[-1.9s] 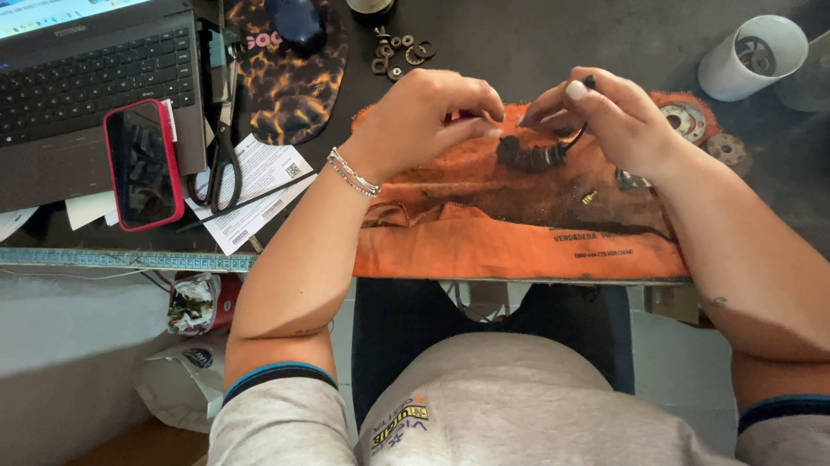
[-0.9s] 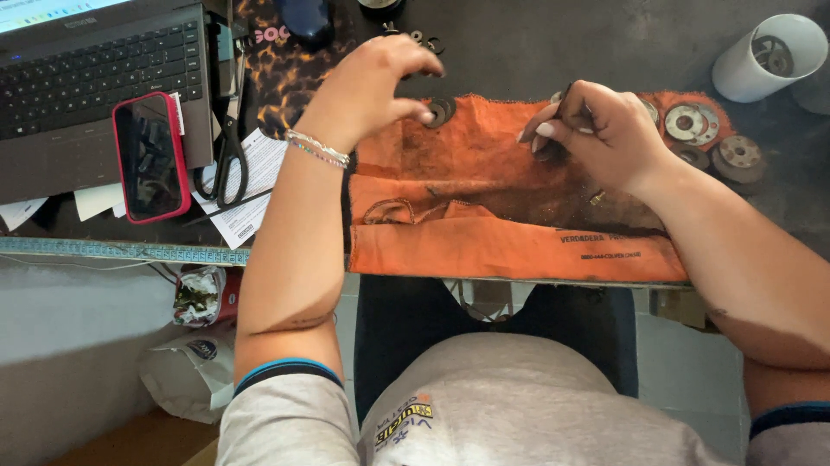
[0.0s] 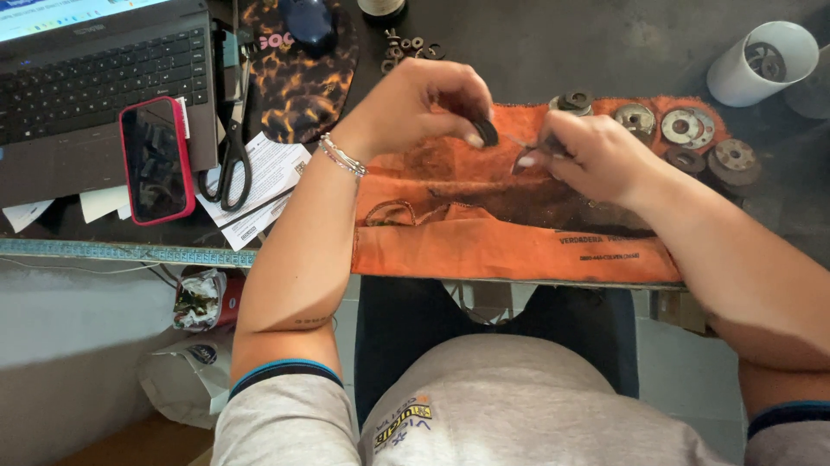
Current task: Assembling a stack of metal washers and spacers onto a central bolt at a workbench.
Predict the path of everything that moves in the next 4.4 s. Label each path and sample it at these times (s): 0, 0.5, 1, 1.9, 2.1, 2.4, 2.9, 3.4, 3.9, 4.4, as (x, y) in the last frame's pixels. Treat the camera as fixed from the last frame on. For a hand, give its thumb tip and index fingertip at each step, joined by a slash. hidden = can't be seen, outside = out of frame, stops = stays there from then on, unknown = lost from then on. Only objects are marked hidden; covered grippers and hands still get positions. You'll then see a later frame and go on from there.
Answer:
black tie strung with washers: (551, 160) (549, 164) (552, 159) (560, 166) (554, 165) (548, 129) (557, 165) (675, 77) (640, 100) (596, 168)
thick dark washer: (485, 132) (508, 154) (494, 86) (545, 125) (537, 136) hidden hidden hidden hidden hidden
bunch of silver washers and shims: (575, 101) (575, 101) (575, 101) (575, 101) (575, 101) (575, 101) (575, 101) (575, 101) (564, 123) (542, 91)
left hand: (480, 139)/(485, 120) (503, 159)/(515, 145) (503, 98)/(497, 86) (536, 115)/(542, 106) (539, 110)/(532, 114) (507, 87)/(501, 95) (540, 113)/(547, 107) (532, 135)/(602, 81) (550, 138)/(571, 123) (538, 78)/(560, 72)
right hand: (529, 158)/(554, 148) (531, 167)/(553, 158) (531, 150)/(565, 151) (537, 142)/(575, 137) (538, 150)/(578, 136) (603, 77)/(609, 105) (545, 145)/(588, 139) outside/(702, 31) (648, 32)/(712, 49) (552, 128)/(608, 128)

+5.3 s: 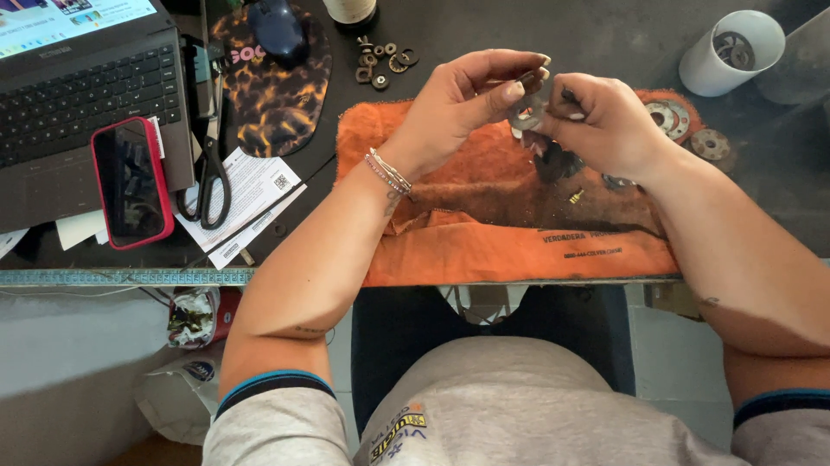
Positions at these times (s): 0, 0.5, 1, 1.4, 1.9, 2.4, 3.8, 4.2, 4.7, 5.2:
black tie strung with washers: (558, 163) (553, 161) (553, 163) (551, 160) (545, 164) (545, 161) (537, 164) (537, 164) (539, 164) (551, 153)
bunch of silver washers and shims: (529, 96) (528, 97) (524, 102) (525, 107) (528, 123) (523, 129) (519, 125) (520, 128) hidden hidden
left hand: (522, 92)/(540, 64) (522, 109)/(535, 72) (519, 113)/(531, 67) (520, 109)/(532, 82) (529, 112)/(534, 106) (531, 118)/(534, 114) (522, 114)/(520, 117) (523, 137)/(527, 125) (520, 135)/(524, 123) (537, 92)/(538, 72)
right hand: (526, 118)/(574, 124) (525, 121)/(572, 126) (528, 124)/(571, 129) (532, 125)/(570, 126) (533, 139)/(580, 124) (544, 130)/(588, 112) (522, 142)/(583, 114) (523, 133)/(582, 117) (522, 140)/(554, 126) (513, 152)/(537, 129)

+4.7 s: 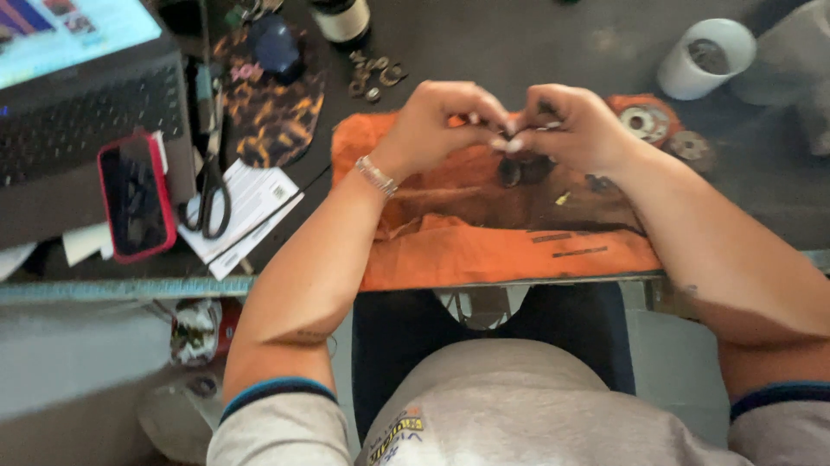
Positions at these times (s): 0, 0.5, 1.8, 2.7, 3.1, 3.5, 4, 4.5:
black tie strung with washers: (525, 168) (535, 157) (610, 107) (554, 174) stops
small bunch of grey washers: hidden hidden (523, 128) (506, 75) (518, 88) (519, 115) (519, 113) (525, 137)
left hand: (505, 141)/(508, 130) (519, 101)/(519, 82) (523, 142)/(534, 94) (504, 84)/(494, 81) (511, 97)/(507, 92) (508, 114)/(510, 106) (505, 112)/(502, 111) (526, 129)/(529, 121)
right hand: (509, 146)/(539, 132) (499, 157)/(521, 135) (614, 57)/(656, 49) (522, 141)/(580, 114) (525, 128)/(581, 107) (526, 128)/(581, 108) (530, 134)/(578, 109) (533, 154)/(584, 114)

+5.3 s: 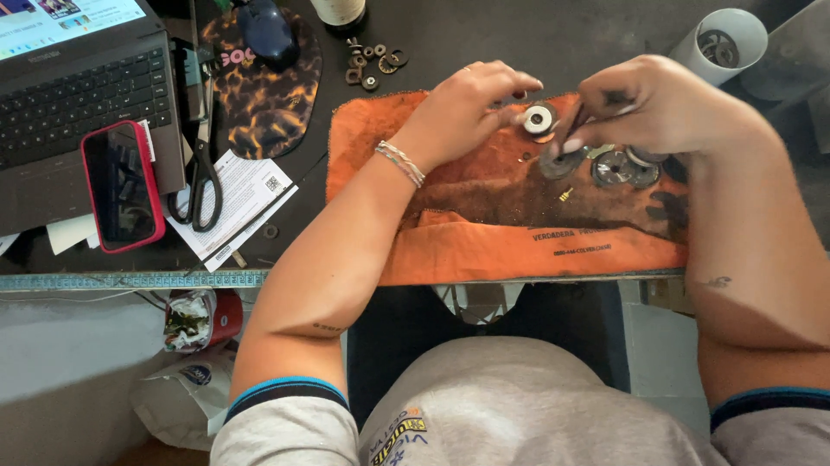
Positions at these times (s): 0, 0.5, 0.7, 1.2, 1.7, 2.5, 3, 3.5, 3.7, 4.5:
black tie strung with washers: (563, 158) (578, 168) (579, 166) (565, 168) (562, 169) (564, 166) (569, 165) (562, 167) (556, 164) (598, 120)
small stack of metal discs: (538, 119) (537, 119) (533, 119) (511, 91) (514, 84) (524, 88) (548, 113) (541, 133) hidden hidden
left hand: (516, 114)/(540, 89) (539, 141)/(548, 105) (536, 141)/(545, 105) (509, 104)/(517, 93) (514, 101)/(514, 93) (515, 103)/(530, 84) (535, 127)/(554, 107) (548, 127)/(540, 105) (561, 119)/(547, 105) (533, 141)/(559, 109)
right hand: (565, 143)/(623, 121) (577, 155)/(635, 115) (578, 151)/(638, 114) (539, 150)/(589, 122) (526, 145)/(579, 121) (529, 138)/(580, 116) (547, 143)/(599, 113) (564, 141)/(598, 111) (547, 149)/(588, 127) (607, 94)/(678, 71)

